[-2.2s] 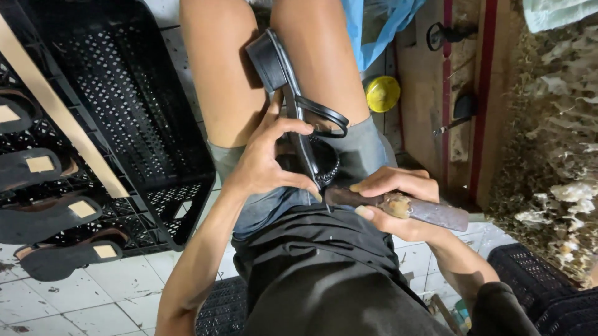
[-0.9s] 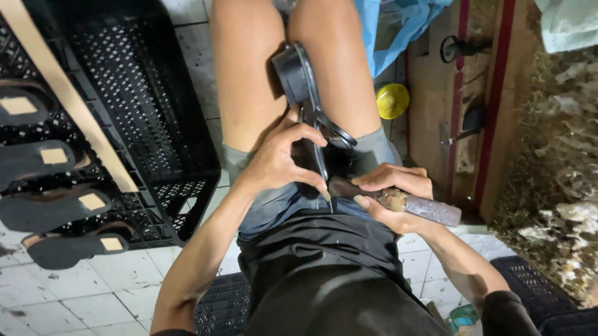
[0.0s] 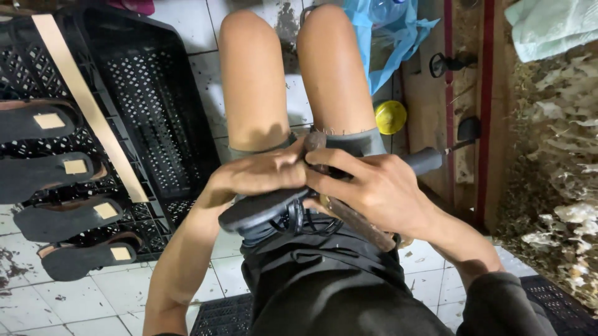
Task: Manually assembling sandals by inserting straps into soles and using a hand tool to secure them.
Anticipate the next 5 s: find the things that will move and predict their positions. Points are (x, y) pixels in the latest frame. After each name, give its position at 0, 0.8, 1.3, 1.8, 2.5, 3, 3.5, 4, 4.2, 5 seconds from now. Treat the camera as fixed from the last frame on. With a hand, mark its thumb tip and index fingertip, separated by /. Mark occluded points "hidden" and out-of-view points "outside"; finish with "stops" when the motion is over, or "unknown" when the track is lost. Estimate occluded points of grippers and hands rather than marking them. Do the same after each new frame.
black strappy heeled sandal: (322, 187) (308, 170) (314, 172) (315, 172) (310, 169) (314, 198) (327, 220) (346, 213) (331, 155) (305, 131)
flat steel knife with tan wrap: (344, 205) (387, 168) (391, 164) (386, 155) (423, 182) (442, 232) (445, 221) (462, 221) (400, 224) (413, 229)
left hand: (303, 170)/(321, 136) (320, 168)/(287, 83) (317, 161)/(305, 101) (319, 154)/(307, 99) (324, 173)/(318, 126) (330, 229)/(326, 177) (338, 241)/(342, 215) (354, 240)/(362, 207) (363, 210)/(358, 170) (335, 210)/(312, 152)
right hand: (304, 199)/(313, 172) (347, 172)/(348, 156) (360, 171)/(359, 157) (352, 164)/(353, 148) (374, 196)/(375, 175) (389, 234)/(392, 219) (391, 241)/(384, 220) (410, 257)/(408, 198) (349, 221)/(374, 191) (374, 227)/(378, 208)

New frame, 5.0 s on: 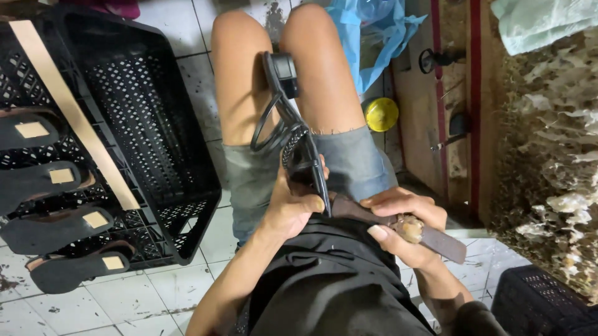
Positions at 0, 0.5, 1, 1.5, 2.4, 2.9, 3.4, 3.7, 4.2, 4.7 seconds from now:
black strappy heeled sandal: (294, 131) (294, 119) (294, 129) (298, 130) (293, 131) (270, 137) (237, 37) (228, 11) (249, 48) (293, 86)
flat steel knife with tan wrap: (405, 227) (392, 210) (386, 216) (399, 192) (377, 193) (372, 93) outside outside stops
left hand: (327, 210)/(303, 152) (326, 211)/(302, 154) (323, 202)/(297, 160) (322, 216)/(301, 160) (313, 186)/(309, 160) (287, 211)/(283, 158) (253, 138)/(262, 58) (269, 125)/(242, 36) (306, 142)/(264, 60) (290, 120)/(289, 98)
right hand: (367, 226)/(370, 207) (359, 209)/(360, 199) (353, 209)/(354, 197) (366, 197)/(368, 182) (343, 196)/(344, 184) (346, 91)/(350, 68) unknown

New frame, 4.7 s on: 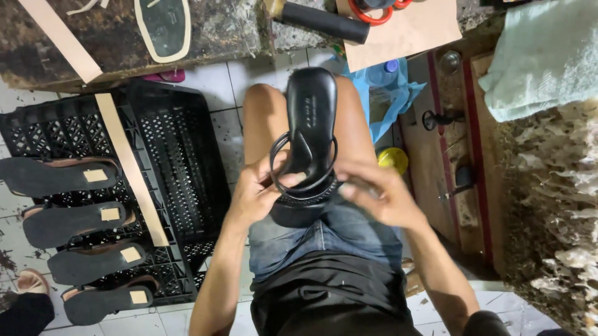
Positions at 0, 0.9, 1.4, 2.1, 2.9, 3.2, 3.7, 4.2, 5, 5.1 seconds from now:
black strappy heeled sandal: (308, 149) (316, 164) (314, 165) (327, 134) (322, 164) (326, 147) (335, 169) (331, 169) (330, 166) (324, 165)
left hand: (305, 175)/(305, 158) (269, 171)/(288, 160) (270, 169)/(283, 158) (344, 177)/(341, 164) (332, 177)/(311, 136) (330, 182)/(319, 177) (347, 195)/(341, 201) (334, 192)/(324, 197) (322, 174)/(316, 191) (313, 171)/(312, 185)
right hand: (341, 183)/(336, 161) (313, 164)/(323, 158) (315, 159)/(325, 154) (343, 191)/(351, 167) (365, 202)/(344, 197) (381, 207)/(345, 198) (339, 207)/(355, 200) (339, 210)/(359, 205) (354, 179)/(356, 201) (367, 175)/(361, 186)

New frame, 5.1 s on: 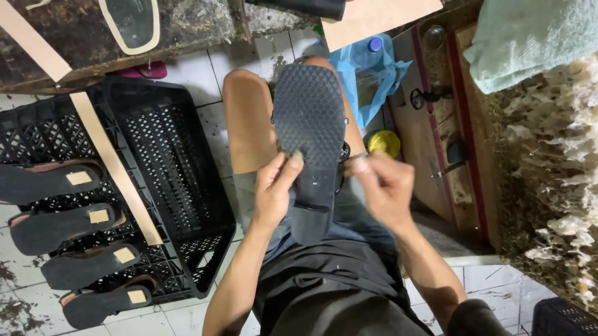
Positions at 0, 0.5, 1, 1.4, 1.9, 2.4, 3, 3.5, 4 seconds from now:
black strappy heeled sandal: (311, 152) (335, 170) (318, 130) (337, 118) (325, 116) (301, 127) (295, 107) (293, 137) (286, 168)
left hand: (300, 159)/(300, 173) (290, 173)/(305, 172) (320, 197)/(297, 167) (337, 186)/(321, 167) (302, 177)/(299, 182) (307, 189)/(309, 176) (286, 164)/(287, 152) (272, 151)/(282, 143) (280, 150)/(272, 167)
right hand: (353, 158)/(348, 171) (372, 111)/(370, 110) (377, 135)/(347, 115) (361, 182)/(331, 140) (324, 200)/(338, 161) (305, 222)/(319, 180) (311, 185)/(315, 152) (308, 163)/(318, 162) (290, 161)/(308, 171)

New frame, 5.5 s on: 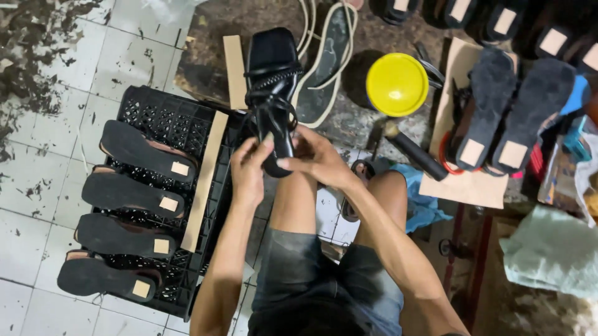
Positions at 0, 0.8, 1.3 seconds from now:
black strappy heeled sandal: (273, 98) (225, 38) (241, 41)
left hand: (274, 137)/(271, 142) (236, 78)/(197, 61) (394, 89)/(367, 77)
right hand: (278, 161)/(286, 137) (361, 103)/(366, 89) (472, 111)/(498, 98)

